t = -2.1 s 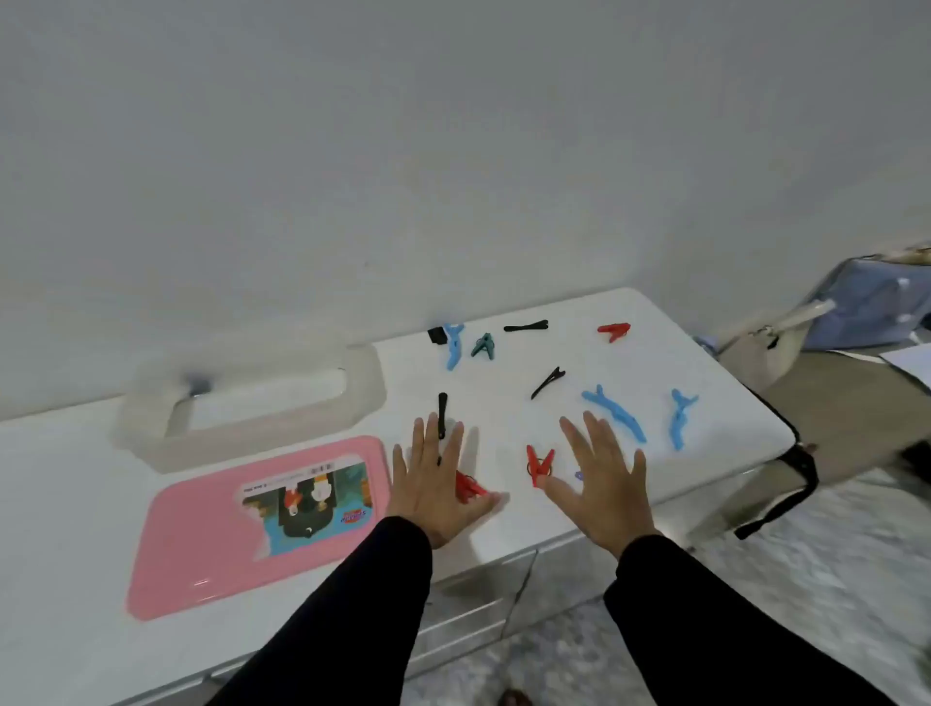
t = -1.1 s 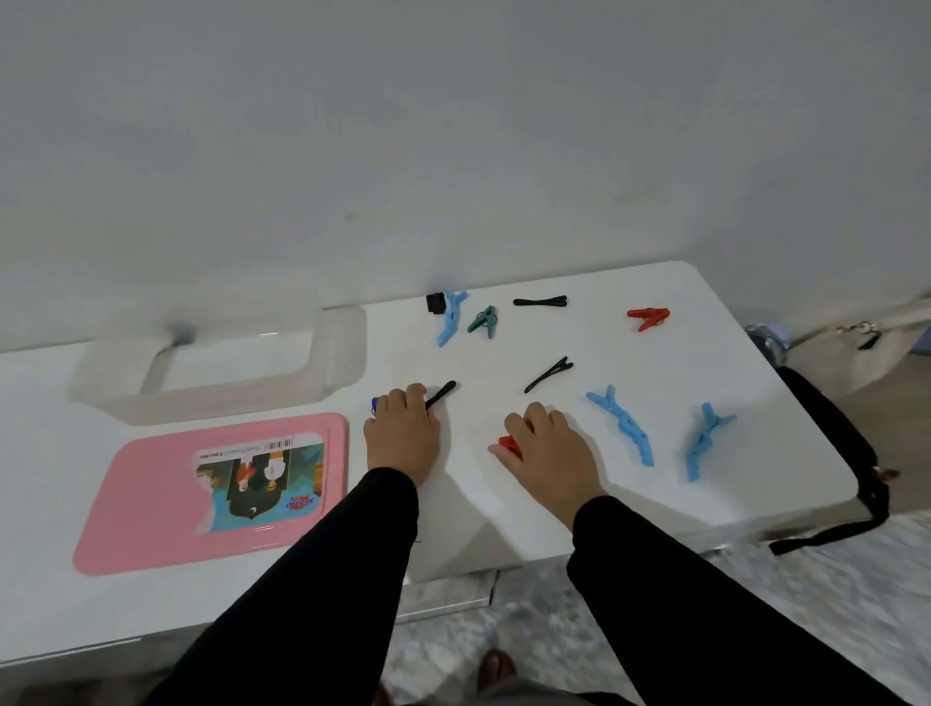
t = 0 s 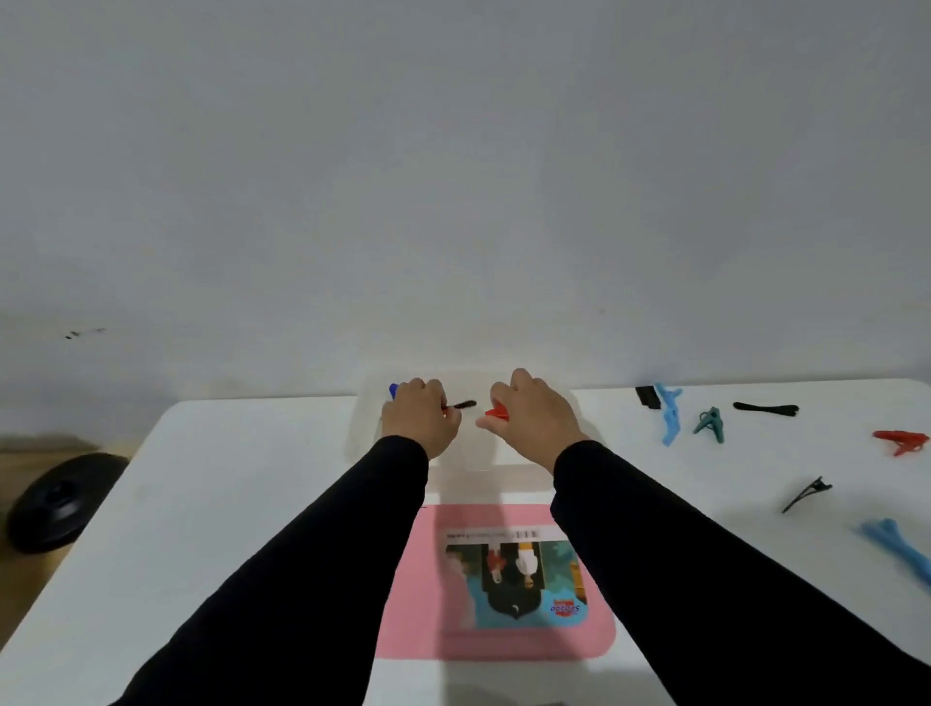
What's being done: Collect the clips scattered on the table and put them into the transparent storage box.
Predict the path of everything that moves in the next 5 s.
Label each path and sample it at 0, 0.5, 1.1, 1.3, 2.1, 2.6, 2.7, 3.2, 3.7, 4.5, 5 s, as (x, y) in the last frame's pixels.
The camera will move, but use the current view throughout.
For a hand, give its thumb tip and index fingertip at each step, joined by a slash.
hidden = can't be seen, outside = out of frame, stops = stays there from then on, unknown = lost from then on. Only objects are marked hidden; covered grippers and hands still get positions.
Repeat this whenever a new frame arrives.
red clothespin: (498, 413) (485, 430) stops
red clothespin: (902, 441) (902, 441) (902, 441) (902, 441) (902, 441) (902, 441) (902, 441) (902, 441) (902, 441) (857, 445) (829, 452)
black hair clip: (463, 405) (456, 419) (449, 436) stops
black hair clip: (765, 409) (765, 409) (765, 409) (765, 409) (765, 409) (765, 409) (765, 409) (765, 409) (765, 409) (760, 412) (721, 415)
black hair clip: (807, 493) (807, 493) (807, 493) (807, 493) (807, 493) (774, 481) (771, 482) (794, 470) (888, 487) (847, 471) (822, 483)
dark blue clothespin: (393, 390) (410, 420) stops
green clothespin: (710, 424) (710, 424) (710, 424) (710, 424) (710, 424) (699, 412) (697, 412) (712, 417) (753, 419) hidden hidden
light blue hair clip: (669, 413) (669, 413) (669, 413) (669, 413) (669, 413) (671, 395) (679, 397) (704, 405) (745, 414) (685, 451) (649, 456)
light blue hair clip: (899, 547) (899, 547) (899, 547) (899, 547) (870, 520) (803, 453) (801, 453) (813, 474) hidden hidden hidden
light blue hair clip: outside outside outside outside (928, 493) (807, 442) (807, 442) (858, 458) (911, 474) (922, 503) (929, 523)
left hand: (449, 403)/(438, 401) (490, 368)/(476, 354) (671, 443)/(647, 394) (719, 483)/(680, 416) (737, 452)/(689, 405) (708, 421)/(671, 419) (709, 428)/(670, 428) (704, 431)/(687, 417) (793, 432)/(731, 402) (756, 420)/(733, 416) (700, 446)/(696, 440)
right hand: (480, 413)/(500, 401) (545, 397)/(561, 370) (776, 513)/(822, 481) (840, 549)/(897, 521) (829, 506)/(852, 476) (778, 477)/(792, 476) (772, 475)/(792, 471) (802, 472)/(823, 470) (930, 468)/outside (859, 443)/(871, 447) (828, 451)/(843, 454)

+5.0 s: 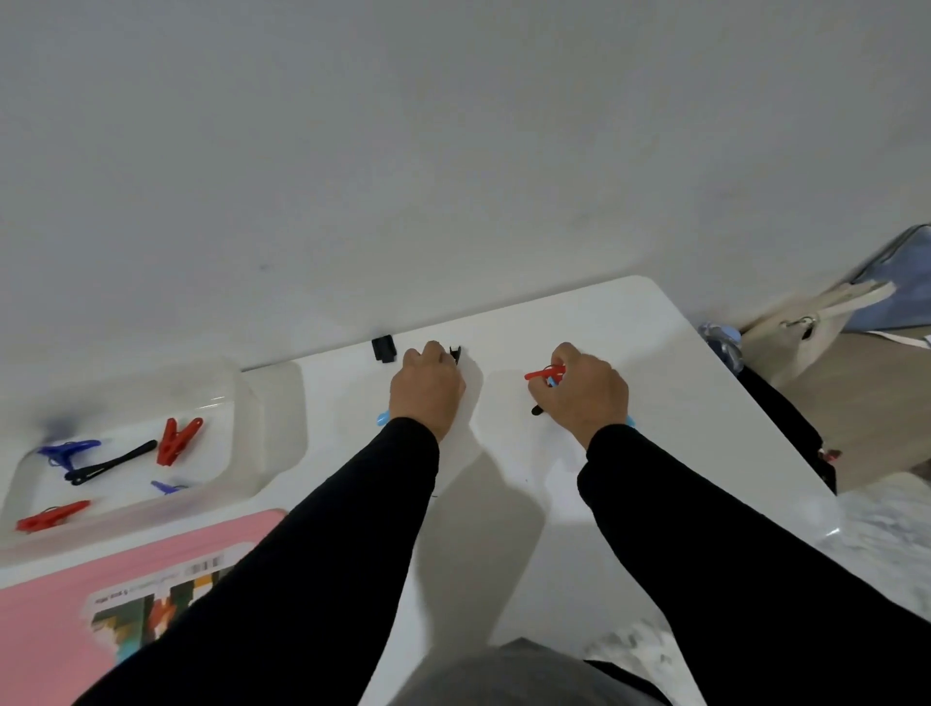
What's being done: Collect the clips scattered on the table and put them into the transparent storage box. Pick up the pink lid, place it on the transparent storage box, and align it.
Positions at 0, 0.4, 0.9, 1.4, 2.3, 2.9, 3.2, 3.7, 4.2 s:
pink lid with sticker: (116, 604) (116, 604) (116, 604) (116, 604) (116, 604) (218, 579) (196, 558) (177, 441) (180, 419)
red clothespin: (547, 374) (468, 366) (200, 394) (128, 416) (143, 455) (143, 455) (143, 455) hidden hidden
black hair clip: (455, 355) (376, 332) (105, 361) (110, 460) (33, 524) hidden hidden hidden hidden
black hair clip: (538, 409) (459, 408) (208, 447) (150, 466) (88, 507) hidden hidden hidden hidden
light blue hair clip: (384, 418) (294, 417) (2, 482) (15, 487) (37, 496) (37, 496) (37, 496) hidden hidden
light blue hair clip: (630, 422) (561, 413) (328, 398) (243, 383) (199, 408) (199, 408) (199, 408) hidden hidden
left hand: (436, 393)/(430, 388) (368, 340)/(356, 342) (87, 377)/(82, 379) (55, 415)/(51, 425) outside outside outside outside outside
right hand: (542, 376)/(557, 374) (463, 368)/(483, 364) (190, 398)/(220, 380) (112, 428)/(133, 397) (151, 537)/(176, 474) (217, 634)/(272, 567) (216, 607)/(262, 561) (181, 450)/(237, 408) (172, 413)/(223, 382)

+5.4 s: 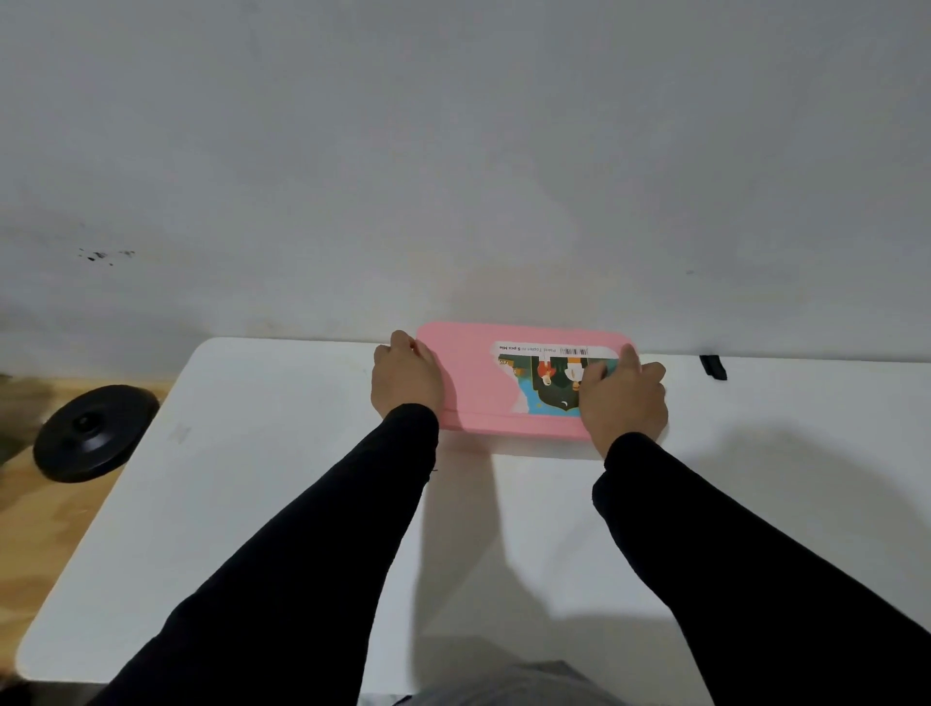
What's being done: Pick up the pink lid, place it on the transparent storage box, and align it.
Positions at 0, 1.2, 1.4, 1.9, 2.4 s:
pink lid with sticker: (524, 380) (594, 371) (645, 370) (753, 368) (761, 367)
left hand: (411, 344)/(408, 349) (503, 334)/(479, 333) (557, 334)/(529, 332) (681, 338)/(639, 337) (697, 337)/(661, 339)
right hand: (608, 365)/(628, 349) (695, 358)/(714, 336) (750, 359)/(770, 337) (861, 352)/(871, 331) (861, 349)/(867, 328)

